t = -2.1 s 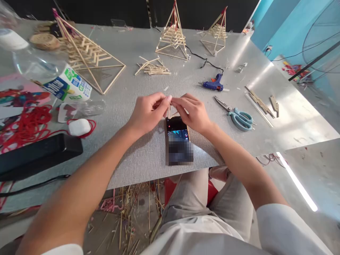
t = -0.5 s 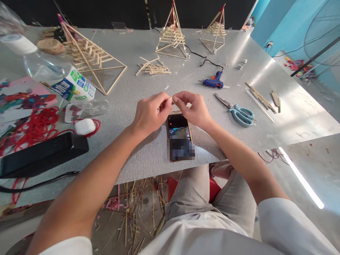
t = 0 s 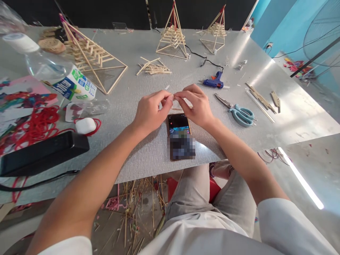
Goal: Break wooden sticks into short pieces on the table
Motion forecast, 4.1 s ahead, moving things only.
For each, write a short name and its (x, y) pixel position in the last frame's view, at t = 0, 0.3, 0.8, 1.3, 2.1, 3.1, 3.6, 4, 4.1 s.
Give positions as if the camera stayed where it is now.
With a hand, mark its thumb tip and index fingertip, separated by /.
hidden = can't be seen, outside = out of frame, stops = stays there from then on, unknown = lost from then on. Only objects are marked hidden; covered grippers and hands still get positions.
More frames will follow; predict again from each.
small V-shaped wooden stick piece: (173, 98) (172, 98) (172, 104) (173, 105) (173, 99) (173, 99) (172, 99) (174, 96) (176, 92)
left hand: (172, 98)/(173, 103) (174, 94)/(173, 106) (176, 94)/(171, 112) (178, 96)/(171, 113) (177, 95)/(176, 107) (174, 97)/(171, 114) (175, 97)/(171, 114) (172, 95)/(174, 111) (172, 94)/(174, 109)
right hand: (177, 98)/(172, 97) (176, 98)/(172, 97) (178, 98)/(172, 99) (177, 98)/(174, 101) (177, 97)/(172, 99) (173, 93)/(171, 99) (176, 97)/(172, 99) (190, 83)/(187, 89) (199, 76)/(194, 86)

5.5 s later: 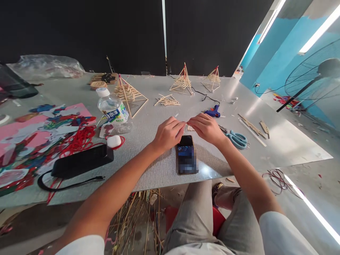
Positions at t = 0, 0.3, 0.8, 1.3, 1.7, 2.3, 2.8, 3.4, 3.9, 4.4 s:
small V-shaped wooden stick piece: (186, 124) (185, 125) (182, 132) (181, 134) (180, 137) (184, 142) (184, 145) (186, 144) (185, 143) (184, 141)
left hand: (184, 126)/(187, 125) (185, 127)/(186, 129) (185, 130)/(185, 133) (185, 131)/(184, 137) (184, 135)/(180, 142) (184, 141)/(182, 145) (186, 144)/(179, 150) (187, 144)/(175, 152) (189, 141)/(176, 146) (187, 139)/(175, 144)
right hand: (190, 125)/(186, 125) (191, 127)/(186, 127) (190, 130)/(185, 130) (189, 131)/(186, 133) (188, 134)/(185, 136) (186, 141)/(186, 147) (187, 145)/(188, 151) (188, 145)/(189, 152) (188, 143)/(189, 148) (188, 140)/(186, 144)

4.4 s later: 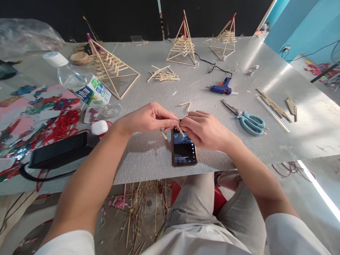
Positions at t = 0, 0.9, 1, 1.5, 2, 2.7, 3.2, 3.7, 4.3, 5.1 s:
small V-shaped wooden stick piece: (178, 129) (178, 117) (179, 116) (170, 116) (171, 102) (169, 98) (170, 97) (179, 103) (183, 104) (182, 107)
left hand: (181, 127)/(167, 133) (178, 118)/(177, 123) (179, 114)/(177, 119) (179, 107)/(181, 109) (178, 102)/(176, 104) (172, 95)/(173, 105) (168, 95)/(174, 102) (178, 103)/(184, 105) (182, 108)/(187, 111) (182, 107)/(186, 110)
right hand: (183, 128)/(182, 132) (205, 116)/(210, 125) (192, 180)/(201, 185) (167, 189)/(169, 190) (165, 175)/(165, 173) (165, 178)/(165, 175) (159, 220)/(160, 218) (185, 102)/(182, 102) (185, 107)/(181, 110) (188, 107)/(182, 107)

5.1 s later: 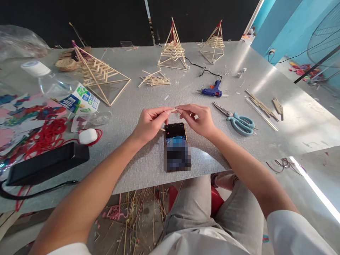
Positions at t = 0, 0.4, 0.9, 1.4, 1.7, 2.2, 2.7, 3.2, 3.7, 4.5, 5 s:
small V-shaped wooden stick piece: (173, 112) (175, 114) (175, 114) (175, 115) (173, 116) (176, 115) (173, 113) (167, 107) (162, 103) (162, 106) (172, 111)
left hand: (172, 112)/(177, 114) (175, 115)/(178, 118) (173, 115)/(177, 118) (176, 115)/(175, 121) (174, 116)/(177, 116) (176, 116)/(177, 119) (176, 114)/(176, 118) (167, 108)/(172, 110) (163, 103)/(166, 108) (166, 106)/(168, 109) (172, 111)/(174, 114)
right hand: (179, 112)/(174, 112) (178, 114)/(176, 117) (178, 114)/(177, 117) (179, 116)/(177, 118) (180, 114)/(177, 117) (180, 116)/(177, 118) (178, 115)/(174, 115) (176, 118)/(175, 119) (174, 134)/(174, 136) (153, 187)/(153, 183) (177, 111)/(174, 112)

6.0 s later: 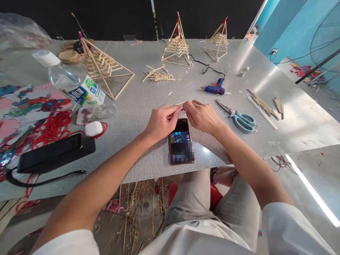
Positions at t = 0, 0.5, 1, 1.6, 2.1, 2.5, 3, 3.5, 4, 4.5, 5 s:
small V-shaped wooden stick piece: (180, 108) (182, 108) (182, 108) (181, 108) (182, 109) (180, 107) (171, 102) (166, 105) (172, 121) (179, 107) (178, 110)
left hand: (180, 111)/(182, 116) (181, 111)/(185, 112) (180, 111)/(183, 113) (180, 112)/(182, 115) (180, 111)/(183, 114) (181, 108)/(180, 117) (174, 101)/(177, 104) (161, 95)/(175, 101) (176, 103)/(184, 107) (179, 106)/(179, 113) (179, 107)/(178, 117)
right hand: (186, 110)/(184, 112) (186, 111)/(185, 114) (184, 111)/(184, 113) (184, 110)/(184, 114) (184, 106)/(188, 114) (185, 103)/(185, 114) (161, 160)/(155, 150) (182, 107)/(182, 106) (179, 112)/(177, 113) (181, 108)/(180, 111) (180, 114)/(182, 120)

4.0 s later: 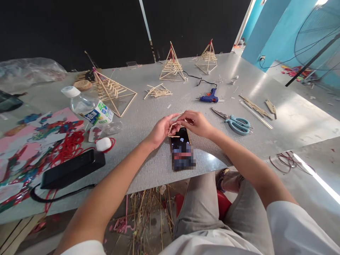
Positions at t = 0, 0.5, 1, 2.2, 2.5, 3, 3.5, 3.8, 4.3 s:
small V-shaped wooden stick piece: (172, 130) (177, 117) (176, 120) (176, 120) (177, 121) (177, 121) (176, 121) (176, 121) (174, 128)
left hand: (174, 115)/(182, 117) (177, 117)/(178, 123) (176, 118)/(177, 126) (177, 117)/(175, 128) (178, 118)/(175, 128) (178, 119)/(174, 129) stops
right hand: (177, 122)/(176, 123) (179, 118)/(179, 121) (179, 124)/(181, 129) (179, 123)/(178, 128) (177, 123)/(179, 128) (177, 123)/(179, 129) (178, 123)/(178, 129) (179, 124)/(180, 129) (176, 121)/(181, 128)

